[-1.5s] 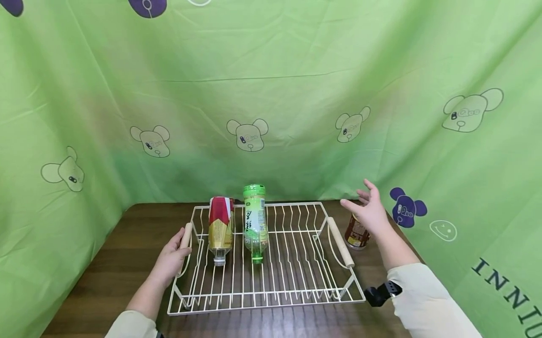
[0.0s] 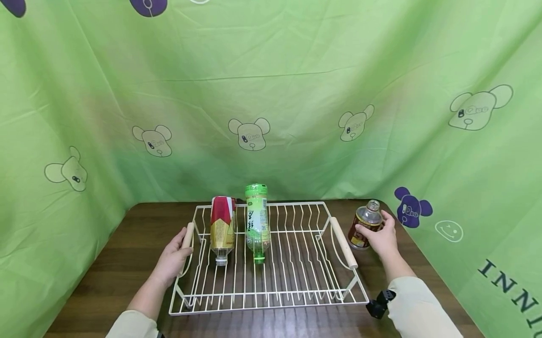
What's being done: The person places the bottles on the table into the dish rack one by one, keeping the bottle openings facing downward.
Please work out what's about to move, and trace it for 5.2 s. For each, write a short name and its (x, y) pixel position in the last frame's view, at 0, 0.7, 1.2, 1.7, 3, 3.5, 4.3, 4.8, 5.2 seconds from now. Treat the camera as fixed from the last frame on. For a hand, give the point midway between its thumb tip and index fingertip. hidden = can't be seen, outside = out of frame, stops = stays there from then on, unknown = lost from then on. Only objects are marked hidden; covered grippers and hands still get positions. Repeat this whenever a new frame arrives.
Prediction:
brown-labeled plastic bottle: (365, 225) (366, 226) (361, 224) (365, 221) (355, 201) (336, 203) (310, 218) (300, 224) (291, 230)
right hand: (386, 219) (385, 220) (384, 218) (386, 213) (376, 192) (355, 193) (324, 205) (311, 213) (301, 220)

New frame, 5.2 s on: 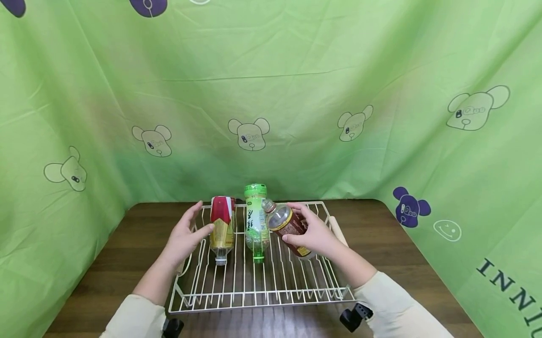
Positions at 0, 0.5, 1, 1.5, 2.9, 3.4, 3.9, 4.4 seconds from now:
brown-labeled plastic bottle: (290, 230) (282, 238) (275, 246) (273, 251) (258, 231) (253, 219) (253, 217) (262, 219)
left hand: (221, 213) (261, 220) (279, 237) (279, 247) (253, 232) (247, 224) (248, 224) (259, 234)
right hand: (300, 220) (290, 231) (283, 240) (280, 247) (300, 224) (299, 227) (297, 225) (299, 214)

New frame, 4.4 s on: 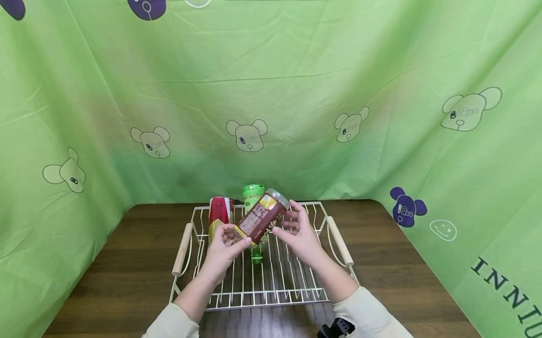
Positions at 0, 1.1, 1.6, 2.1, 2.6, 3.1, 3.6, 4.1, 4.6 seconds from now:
brown-labeled plastic bottle: (260, 219) (268, 225) (274, 221) (286, 212) (294, 211) (293, 217) (292, 223) stops
left hand: (257, 234) (272, 242) (270, 240) (237, 227) (201, 225) (202, 235) (201, 237) unknown
right hand: (296, 214) (295, 214) (303, 209) (313, 199) (316, 196) (313, 202) (311, 209) stops

